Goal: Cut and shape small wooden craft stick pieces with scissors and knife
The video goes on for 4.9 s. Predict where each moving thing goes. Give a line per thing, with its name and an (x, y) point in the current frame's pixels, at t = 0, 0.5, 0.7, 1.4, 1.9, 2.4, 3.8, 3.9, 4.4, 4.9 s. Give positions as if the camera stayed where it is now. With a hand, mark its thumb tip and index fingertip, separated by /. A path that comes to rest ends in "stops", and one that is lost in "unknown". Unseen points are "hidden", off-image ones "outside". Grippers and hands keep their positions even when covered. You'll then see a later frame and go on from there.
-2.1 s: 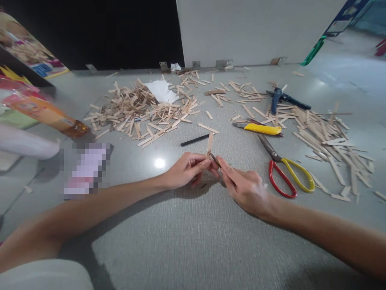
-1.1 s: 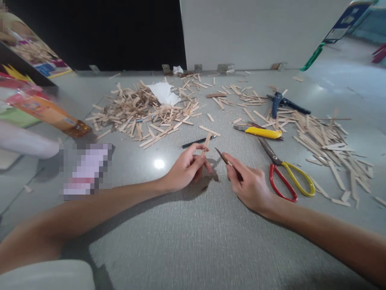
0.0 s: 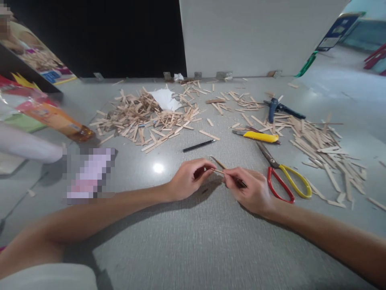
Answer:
small wooden craft stick: (217, 171) (206, 159) (200, 152) (203, 143) (212, 153) (215, 160) (217, 170) (217, 169) (217, 163) (216, 166)
scissors with red and yellow handles: (279, 171) (279, 171) (276, 169) (296, 210) (271, 239) (261, 239) (260, 237) (260, 235) (258, 234) (254, 234)
left hand: (218, 171)/(214, 171) (222, 163)/(216, 168) (222, 165)/(213, 157) (217, 157)/(213, 147) (221, 169)/(223, 154) (217, 180)/(226, 169) (209, 186)/(221, 182) (206, 183)/(220, 182) (217, 181)/(225, 176) (218, 185)/(224, 178)
right hand: (226, 174)/(222, 179) (237, 168)/(232, 170) (281, 176)/(274, 179) (309, 225)/(271, 221) (303, 260)/(255, 246) (275, 252)/(251, 250) (244, 230)/(267, 269) (245, 225)/(265, 263) (259, 231)/(253, 255) (244, 228)/(256, 257)

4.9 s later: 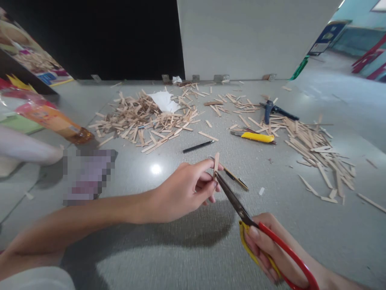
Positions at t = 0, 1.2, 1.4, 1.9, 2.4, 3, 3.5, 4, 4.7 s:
scissors with red and yellow handles: (253, 227) (262, 222) (262, 225) (254, 228) (252, 227) (262, 223) (254, 225) (252, 227) (255, 225)
left hand: (218, 183)/(224, 176) (213, 178)/(211, 183) (219, 177)/(216, 178) (218, 181)/(221, 179) (213, 183)/(218, 182) (211, 178)/(211, 180) (217, 180)/(214, 179) (220, 183)/(216, 180) (214, 182)/(212, 182)
right hand: (244, 223)/(256, 251) (253, 212)/(269, 254) (265, 223)/(258, 248) (248, 226)/(256, 250) (239, 224)/(255, 250) (250, 218)/(269, 256) (246, 220)/(254, 251) (239, 223)/(261, 261) (245, 220)/(261, 260)

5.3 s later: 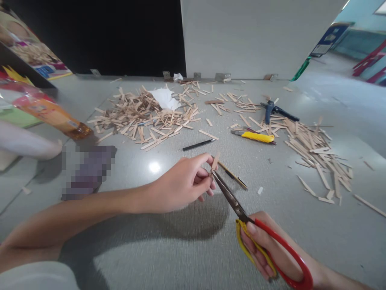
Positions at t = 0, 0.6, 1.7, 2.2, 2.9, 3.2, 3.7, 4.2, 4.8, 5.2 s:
small wooden craft stick: (215, 164) (216, 165) (214, 159) (215, 163) (216, 167) (214, 162) (217, 162) (221, 169) stops
scissors with red and yellow handles: (250, 224) (249, 226) (258, 223) (253, 224) (253, 228) (261, 217) (261, 217) (258, 225) stops
left hand: (215, 180)/(214, 178) (219, 181)/(217, 177) (218, 175)/(219, 173) (218, 181)/(220, 176) (213, 184)/(216, 185) (208, 171)/(213, 178) (211, 165)/(212, 178) (215, 178)/(226, 173) (211, 178)/(224, 173) (211, 181)/(223, 175)
right hand: (244, 217)/(251, 251) (241, 220)/(251, 253) (254, 215)/(253, 250) (244, 216)/(257, 252) (248, 225)/(259, 264) (260, 196)/(267, 248) (262, 200)/(264, 249) (258, 206)/(257, 260) (259, 206)/(268, 261) (255, 210)/(264, 254)

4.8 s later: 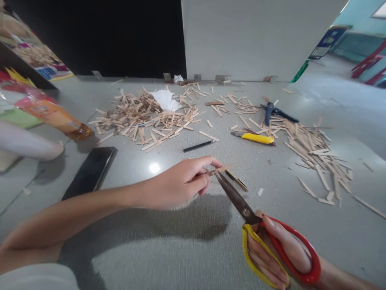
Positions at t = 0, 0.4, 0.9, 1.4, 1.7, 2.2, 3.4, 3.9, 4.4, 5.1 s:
scissors with red and yellow handles: (259, 225) (258, 225) (258, 225) (259, 224) (258, 224) (256, 226) (248, 226) (249, 221) (257, 227) (253, 227)
left hand: (212, 179)/(224, 174) (212, 182)/(223, 176) (205, 182)/(222, 176) (206, 181)/(221, 174) (205, 182)/(222, 173) (206, 185)/(221, 177) (207, 186)/(220, 181) (208, 175)/(223, 175) (207, 185)/(226, 177) (205, 183)/(227, 181)
right hand: (259, 208)/(268, 262) (255, 211)/(264, 256) (257, 206)/(272, 262) (259, 204)/(269, 260) (253, 210)/(267, 259) (248, 212)/(266, 256) (232, 218)/(254, 238) (242, 235)/(247, 237) (257, 222)/(258, 247) (246, 226)/(261, 258)

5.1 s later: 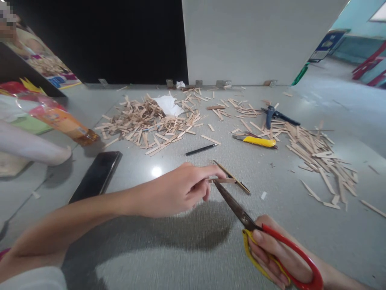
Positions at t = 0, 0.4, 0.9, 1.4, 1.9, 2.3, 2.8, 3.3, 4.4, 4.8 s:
small wooden craft stick: (223, 180) (226, 180) (221, 168) (221, 170) (220, 172) (219, 171) (220, 173) stops
scissors with red and yellow handles: (256, 231) (259, 234) (263, 233) (258, 234) (255, 235) (254, 238) stops
left hand: (208, 186)/(229, 185) (213, 183)/(228, 184) (219, 178)/(219, 177) (224, 185)/(225, 183) (228, 189)/(225, 183) (227, 191)/(224, 181) (224, 194)/(223, 186) (227, 195)/(225, 185) (227, 195)/(225, 184) (224, 196)/(228, 182)
right hand: (249, 230)/(265, 263) (253, 230)/(272, 271) (266, 229)/(258, 253) (255, 232)/(258, 260) (250, 235)/(255, 259) (252, 243)/(252, 261) (246, 241)/(251, 264) (243, 243)/(249, 265) (243, 241)/(245, 262) (237, 245)/(258, 263)

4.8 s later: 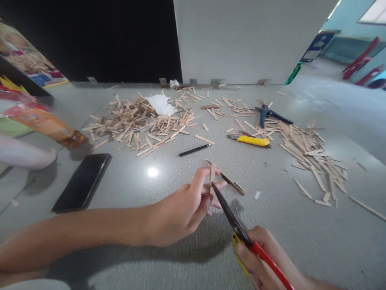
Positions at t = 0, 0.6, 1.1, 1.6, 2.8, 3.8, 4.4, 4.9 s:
small wooden craft stick: (213, 176) (214, 171) (213, 172) (212, 174) (213, 172) (219, 173) (212, 164) (212, 162)
scissors with red and yellow handles: (248, 242) (251, 236) (248, 235) (245, 233) (248, 234) (259, 228) (261, 228) (259, 237)
left hand: (216, 198)/(220, 184) (212, 191)/(221, 177) (210, 192)/(219, 177) (212, 193)/(220, 183) (208, 195)/(223, 174) (204, 187)/(224, 174) (204, 169)/(196, 186) (208, 169)/(210, 185)
right hand: (228, 250)/(250, 265) (247, 228)/(253, 262) (237, 229)/(248, 264) (232, 234)/(248, 261) (240, 230)/(249, 256) (255, 206)/(270, 268) (263, 205)/(276, 264) (263, 228)/(258, 255)

